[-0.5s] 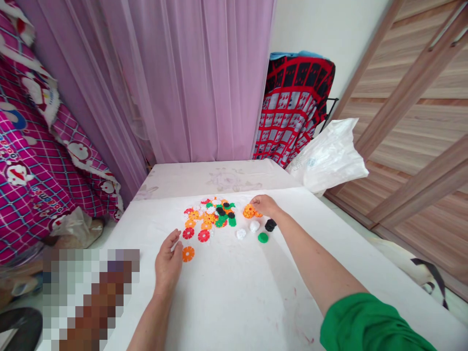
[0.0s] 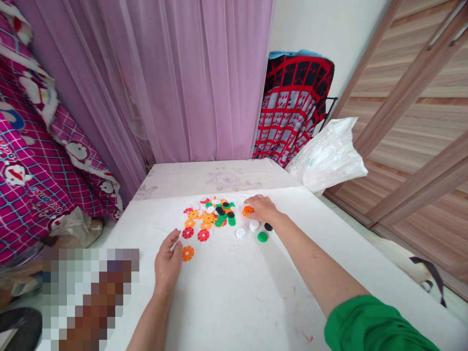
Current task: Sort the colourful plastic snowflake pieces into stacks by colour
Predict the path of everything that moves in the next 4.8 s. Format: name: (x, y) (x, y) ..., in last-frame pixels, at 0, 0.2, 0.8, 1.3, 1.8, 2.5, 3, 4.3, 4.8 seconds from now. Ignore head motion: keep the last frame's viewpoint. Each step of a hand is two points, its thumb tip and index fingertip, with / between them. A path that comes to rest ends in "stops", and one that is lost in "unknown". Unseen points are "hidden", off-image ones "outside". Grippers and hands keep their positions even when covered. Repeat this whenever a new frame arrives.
orange snowflake piece: (187, 253) (187, 253) (187, 254) (195, 254) (250, 208) stops
orange snowflake piece: hidden hidden hidden hidden hidden hidden hidden (216, 253) (227, 257)
left hand: (180, 243)/(179, 233) (179, 243)/(179, 232) (162, 241)/(162, 233) (168, 240)/(166, 231) (170, 240)/(168, 231) (191, 225)/(189, 214) (217, 204)/(216, 198) (208, 257)/(206, 239) (204, 261)/(205, 248)
right hand: (249, 214)/(244, 205) (250, 215)/(245, 209) (191, 257)/(188, 254) (195, 258)/(192, 238) (250, 212)/(249, 194) (227, 251)/(219, 253) (243, 243)/(237, 241) (228, 263)/(220, 252) (229, 263)/(227, 255)

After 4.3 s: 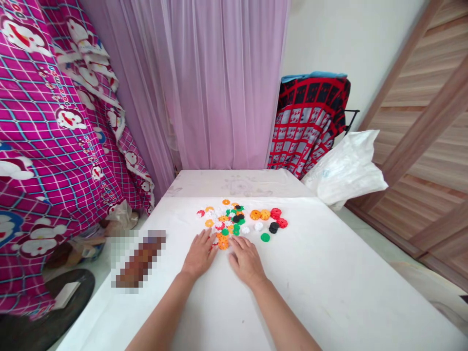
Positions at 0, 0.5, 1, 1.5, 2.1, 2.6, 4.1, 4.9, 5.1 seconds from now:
orange snowflake piece: (223, 244) (232, 249) (240, 242) (258, 212) (254, 212) stops
yellow-orange snowflake piece: hidden hidden hidden (225, 240) (225, 240) (225, 241) (245, 247) stops
left hand: (217, 247)/(217, 233) (213, 250)/(215, 240) (216, 247)/(216, 236) (212, 242)/(213, 232) (193, 235)/(194, 229) (194, 238)/(193, 232) (197, 236)/(197, 229) (201, 234)/(200, 227) (201, 234)/(201, 227)
right hand: (232, 254)/(227, 243) (234, 254)/(233, 248) (243, 243)/(246, 232) (258, 214)/(259, 205) (240, 234)/(236, 236) (225, 245)/(229, 239) (244, 252)/(246, 247) stops

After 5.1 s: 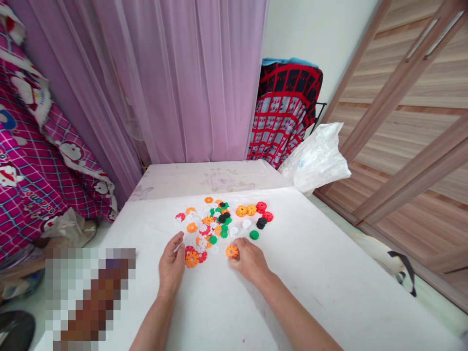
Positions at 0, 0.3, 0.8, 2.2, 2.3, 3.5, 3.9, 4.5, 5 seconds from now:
yellow-orange snowflake piece: (232, 252) (233, 251) (253, 207) (251, 210) stops
white snowflake piece: (215, 251) (215, 251) (215, 251) (215, 251) (215, 251) (215, 251) (223, 254) (229, 249) (235, 235)
right hand: (235, 258)/(233, 249) (236, 257)/(235, 251) (254, 210)/(254, 205) (237, 242)/(232, 239) (238, 241)/(233, 238) (235, 237)/(233, 234) (218, 255)/(220, 249) (228, 250)/(228, 247) (234, 241)/(234, 237)

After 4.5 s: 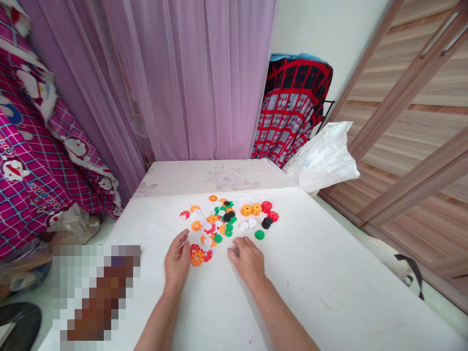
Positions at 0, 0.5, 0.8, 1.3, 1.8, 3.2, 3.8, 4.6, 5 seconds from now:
white snowflake piece: (234, 248) (240, 234) (240, 230) hidden hidden hidden hidden hidden hidden
white snowflake piece: hidden hidden hidden (209, 240) (209, 239) (239, 234) (238, 234) hidden hidden
right hand: (233, 248)/(233, 245) (239, 239)/(239, 235) (236, 246)/(231, 245) (209, 246)/(210, 237) (208, 244)/(209, 238) (239, 238)/(240, 234) (239, 238)/(240, 235) (207, 251)/(207, 245) (205, 249)/(206, 243)

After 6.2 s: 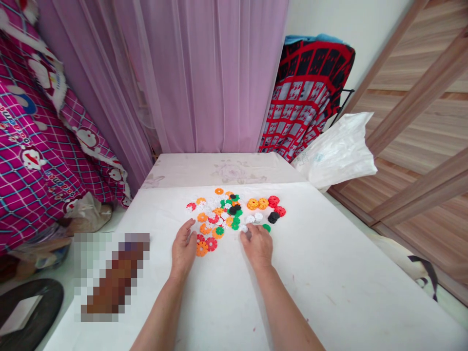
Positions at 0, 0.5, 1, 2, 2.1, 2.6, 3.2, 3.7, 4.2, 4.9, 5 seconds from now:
white snowflake piece: hidden hidden hidden (225, 233) (236, 242) (244, 227) (243, 227) (244, 227) hidden hidden hidden
white snowflake piece: hidden hidden hidden hidden hidden hidden hidden hidden (215, 214) (221, 217) (235, 224)
orange snowflake piece: (205, 229) (198, 228) (191, 226) (185, 224) stops
left hand: (193, 232)/(194, 221) (211, 241)/(213, 229) (196, 234)/(199, 228) stops
right hand: (245, 231)/(246, 227) (246, 231)/(244, 229) (235, 234)/(230, 232) (225, 236)/(225, 231) (236, 242)/(235, 236) (244, 231)/(245, 225) (246, 231)/(244, 228) (244, 230)/(244, 226) (217, 219)/(220, 213) (222, 220)/(224, 216) (235, 226)/(237, 223)

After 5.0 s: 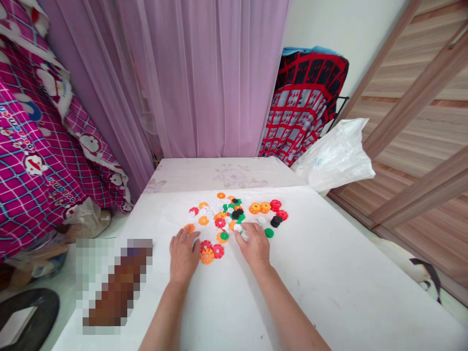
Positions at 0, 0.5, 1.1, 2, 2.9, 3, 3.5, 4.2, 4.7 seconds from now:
white snowflake piece: (238, 228) (248, 231) (246, 230) hidden hidden hidden hidden hidden hidden
red snowflake piece: (218, 251) (218, 251) (218, 251) (227, 248) (283, 210) stops
orange snowflake piece: (207, 256) (207, 256) (207, 256) (207, 256) (207, 256) (207, 256) (207, 256) (208, 255) (218, 254)
right hand: (238, 230)/(240, 227) (249, 234)/(251, 233) (243, 240)/(240, 240) (228, 252)/(230, 246) (281, 213)/(284, 211) (280, 214)/(284, 212) (256, 229)/(252, 230) (207, 261)/(212, 253) (221, 257)/(224, 243)

